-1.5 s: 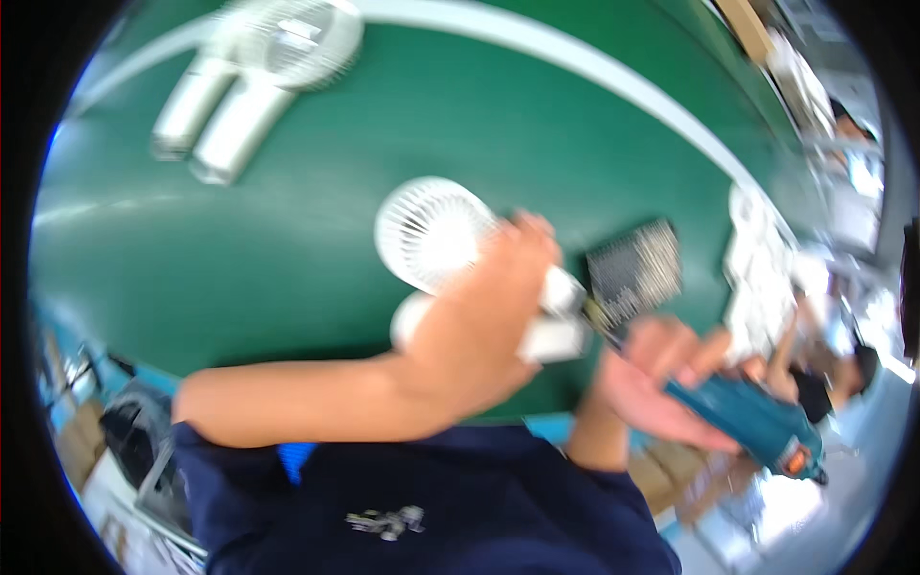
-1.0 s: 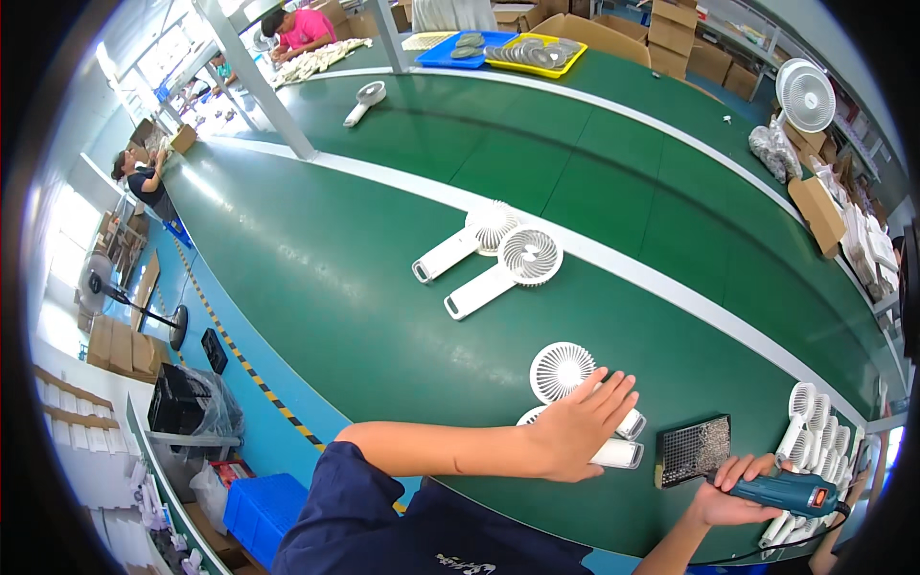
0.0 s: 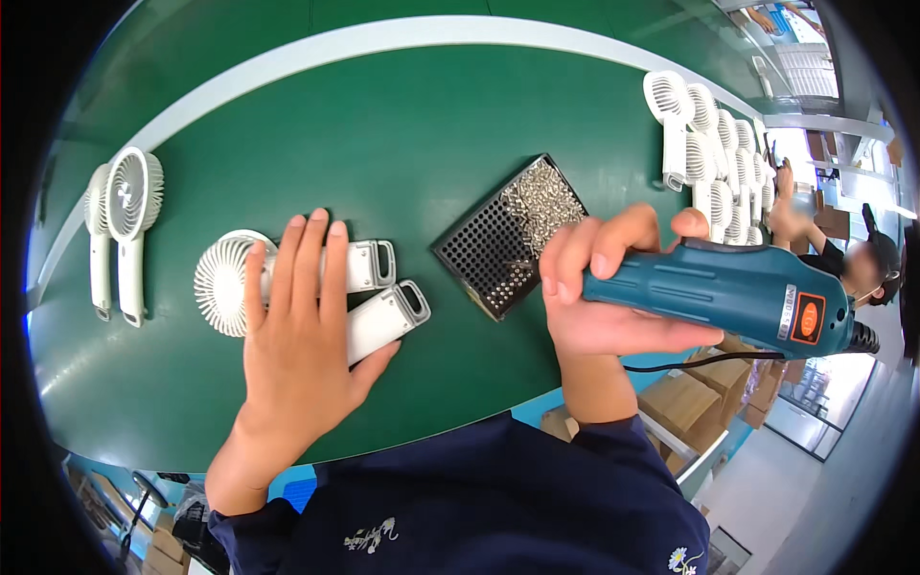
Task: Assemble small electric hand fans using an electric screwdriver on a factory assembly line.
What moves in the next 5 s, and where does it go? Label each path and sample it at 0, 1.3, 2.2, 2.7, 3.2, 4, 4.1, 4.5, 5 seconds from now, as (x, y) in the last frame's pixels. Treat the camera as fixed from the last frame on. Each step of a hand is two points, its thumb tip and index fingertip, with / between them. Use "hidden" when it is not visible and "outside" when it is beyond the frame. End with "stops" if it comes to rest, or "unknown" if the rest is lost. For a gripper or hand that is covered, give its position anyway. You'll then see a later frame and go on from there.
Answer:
teal electric screwdriver: (704, 292) (675, 411) (562, 467) (708, 325) (700, 289) (633, 472) (627, 470) (612, 462) (711, 406)
left hand: (375, 343)/(333, 230) (418, 364)/(372, 261) stops
right hand: (730, 355)/(696, 211) (726, 470)/(700, 342) (574, 480)/(538, 388) (740, 389)/(745, 252) (722, 346)/(696, 204) (673, 517)/(681, 434) (668, 514)/(666, 432) (647, 505)/(618, 406) (727, 436)/(724, 341)

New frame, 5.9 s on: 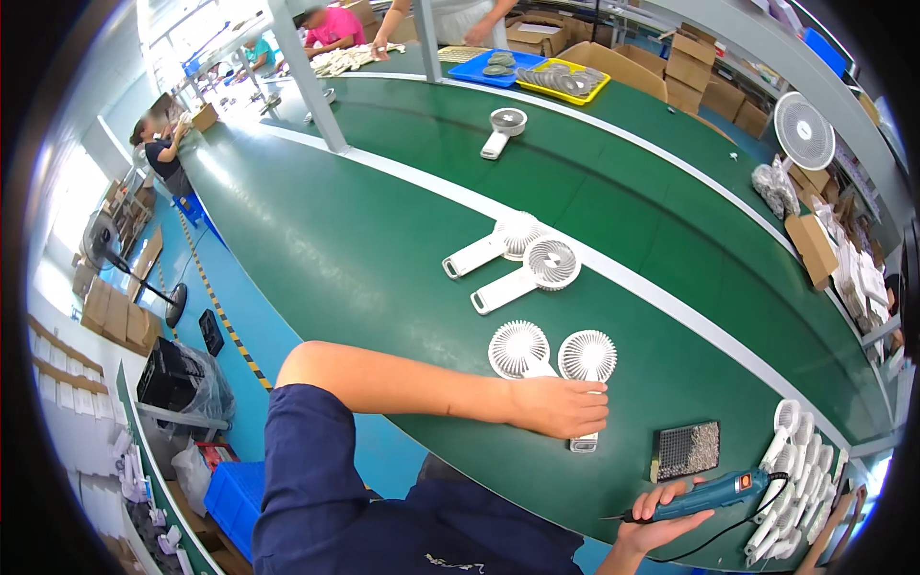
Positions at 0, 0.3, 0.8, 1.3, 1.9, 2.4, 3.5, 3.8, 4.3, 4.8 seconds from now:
teal electric screwdriver: (704, 497) (730, 530) outside (718, 565) (720, 548) (718, 545) (720, 544) stops
white handheld fan: (586, 377) (656, 371) (750, 479) (757, 465) (764, 472) stops
white handheld fan: (532, 365) (610, 348) (750, 438) (748, 432) (754, 443) stops
white handheld fan: (502, 132) (502, 132) (502, 132) (502, 132) (502, 132) (502, 132) (502, 132) (568, 157) (428, 236) (444, 251)
left hand: (584, 419)/(598, 414) (625, 413)/(647, 416) (718, 491)/(723, 501) (714, 497)/(744, 492) (685, 500)/(712, 485) (497, 285)/(480, 242) (573, 218)/(568, 187) (569, 173)/(562, 151) (425, 234)/(424, 254) (523, 290)/(568, 265)
right hand: (714, 512)/(704, 474) (731, 547)/(725, 513) outside/(701, 574) outside/(716, 553) (717, 556)/(711, 532) (724, 552)/(718, 530) (725, 548)/(721, 529) (723, 553)/(696, 540) (726, 543)/(720, 524) (724, 544)/(720, 523)

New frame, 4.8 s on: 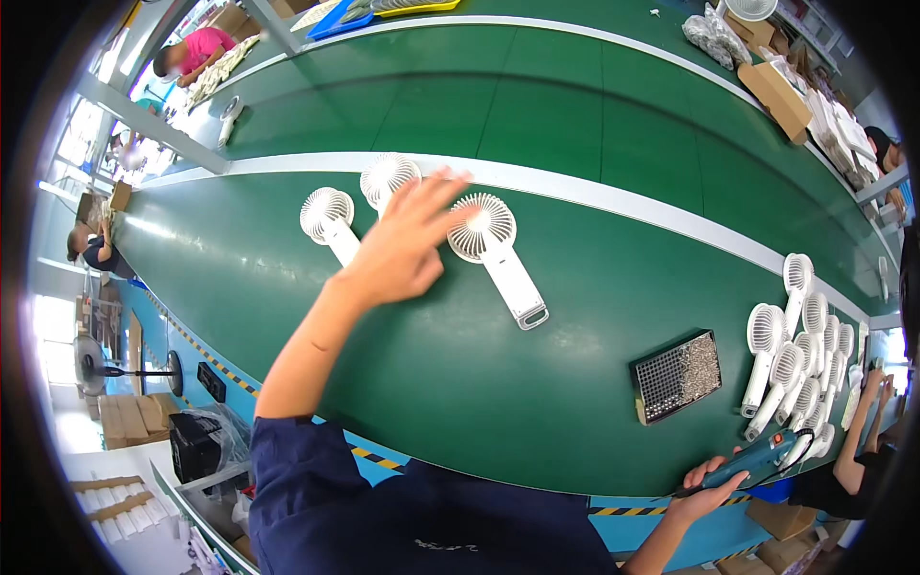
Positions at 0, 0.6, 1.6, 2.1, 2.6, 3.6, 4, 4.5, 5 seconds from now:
teal electric screwdriver: (745, 464) (743, 468) (775, 437) (759, 445) (754, 448) (734, 408) (730, 410) (761, 447) (757, 449)
white handheld fan: (394, 197) (413, 255) (522, 377) (533, 385) stops
white handheld fan: (496, 254) (496, 254) (569, 338) stops
left hand: (429, 243)/(469, 198) (416, 297)/(440, 280) (555, 416)/(574, 388) (552, 411)/(571, 388) (555, 410)/(573, 386) (563, 413)/(580, 389) stops
right hand: (747, 473)/(741, 445) (748, 476)/(742, 448) (785, 481)/(795, 393) (770, 492)/(781, 399) (757, 496)/(771, 400) (766, 461)/(757, 338) (761, 465)/(747, 344) (777, 497)/(792, 395) (769, 500)/(780, 396)

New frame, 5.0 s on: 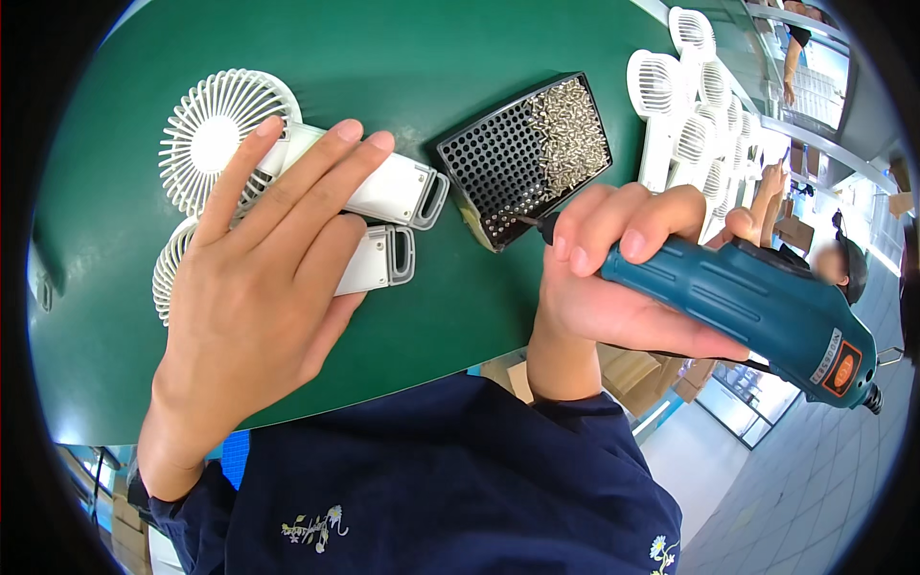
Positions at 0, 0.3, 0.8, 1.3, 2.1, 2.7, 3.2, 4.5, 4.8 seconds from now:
teal electric screwdriver: (719, 298) (711, 331) (706, 385) (680, 365) (727, 304) (721, 261) (726, 259) (661, 372) (722, 365)
right hand: (742, 375)/(764, 216) (737, 404)/(771, 247) (742, 477)/(850, 300) (722, 445)/(785, 234) (746, 369)/(782, 223) (741, 336)/(766, 195) (744, 336)/(760, 194) (691, 450)/(706, 243) (740, 434)/(807, 289)

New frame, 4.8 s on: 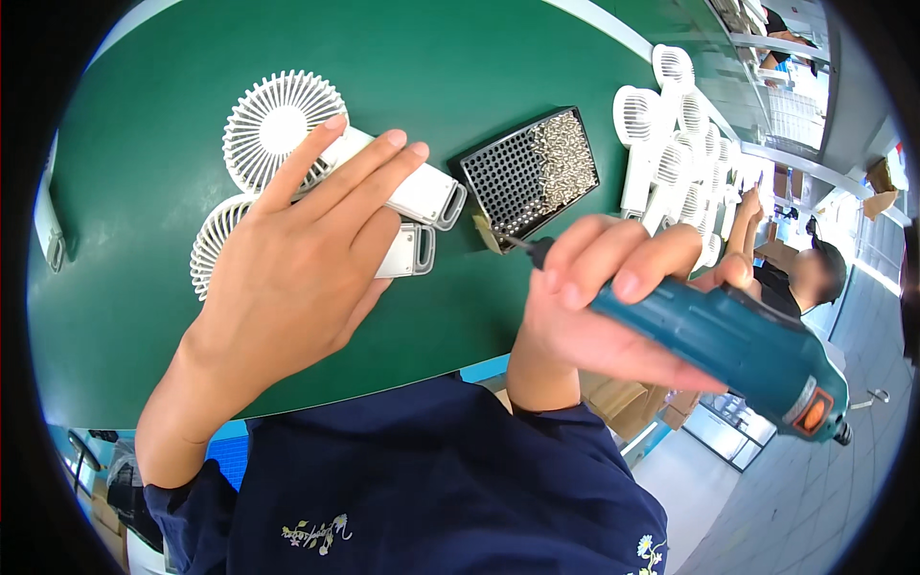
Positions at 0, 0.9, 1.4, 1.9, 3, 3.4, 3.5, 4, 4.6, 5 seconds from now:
teal electric screwdriver: (697, 333) (690, 309) (642, 379) (629, 387) (615, 402) (686, 383) (688, 331) (391, 163) (457, 217) (477, 239)
white handheld fan: (299, 249) (299, 249) (299, 249) (299, 249) (299, 249) (299, 249) (299, 249) (226, 234) (156, 286) (156, 286)
white handheld fan: (338, 151) (338, 151) (338, 151) (338, 151) (338, 151) (338, 151) (338, 151) (342, 154) (332, 244) (349, 256)
right hand: (724, 400)/(759, 258) (706, 377)/(728, 237) (687, 443)/(707, 303) (665, 448)/(685, 305) (638, 474)/(636, 324) (709, 435)/(731, 295) (659, 364)/(644, 232) (379, 234)/(438, 161) (410, 328)/(383, 272) (413, 354)/(389, 255)

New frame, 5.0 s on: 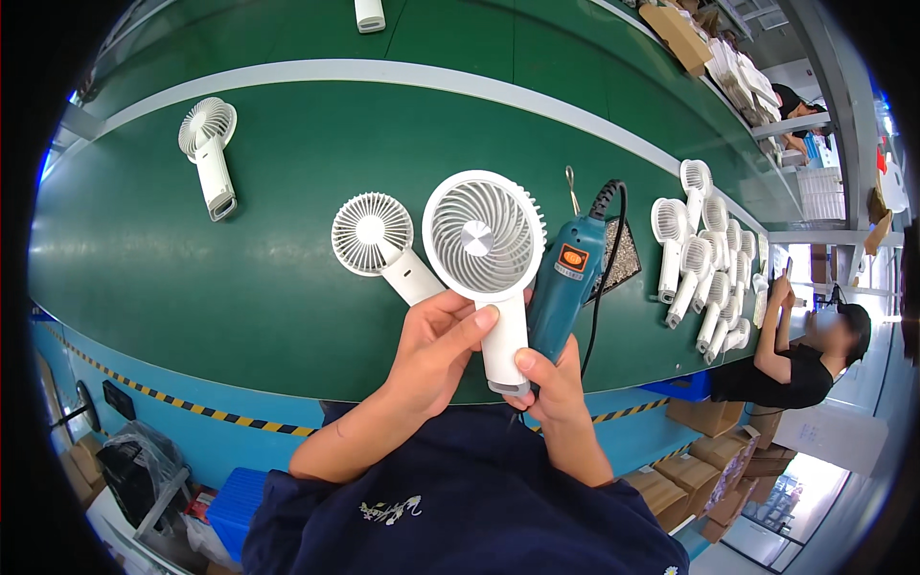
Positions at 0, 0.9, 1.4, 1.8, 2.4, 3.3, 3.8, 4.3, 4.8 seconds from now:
teal electric screwdriver: (563, 287) (509, 347) (524, 273) (530, 278) (495, 270) (631, 353) (631, 363) (660, 376) (658, 374)
white handheld fan: (394, 259) (394, 259) (399, 261) (381, 255) (401, 204) (779, 254) (765, 268) (785, 288) (785, 288)
white handheld fan: (493, 282) (450, 298) (502, 252) (456, 265) (432, 232) (764, 265) (750, 285) (769, 311) (769, 311)
white handheld fan: (369, 11) (369, 11) (369, 11) (369, 11) (369, 11) (369, 11) (369, 11) (369, 11) (472, 10)
left hand: (488, 311)/(509, 285) (445, 325)/(512, 301) (443, 332)/(433, 300) (442, 322)/(410, 287) (413, 270)/(389, 238) (747, 262)/(748, 236) (736, 285)/(739, 258) (640, 97)/(642, 67) (471, 37)/(457, 13)
right hand: (519, 353)/(503, 299) (453, 417)/(485, 334) (488, 321)/(526, 291) (498, 309)/(493, 303) (477, 314)/(482, 293) (623, 350)/(624, 336) (623, 358)/(622, 344) (651, 372)/(649, 352) (647, 371)/(644, 357)

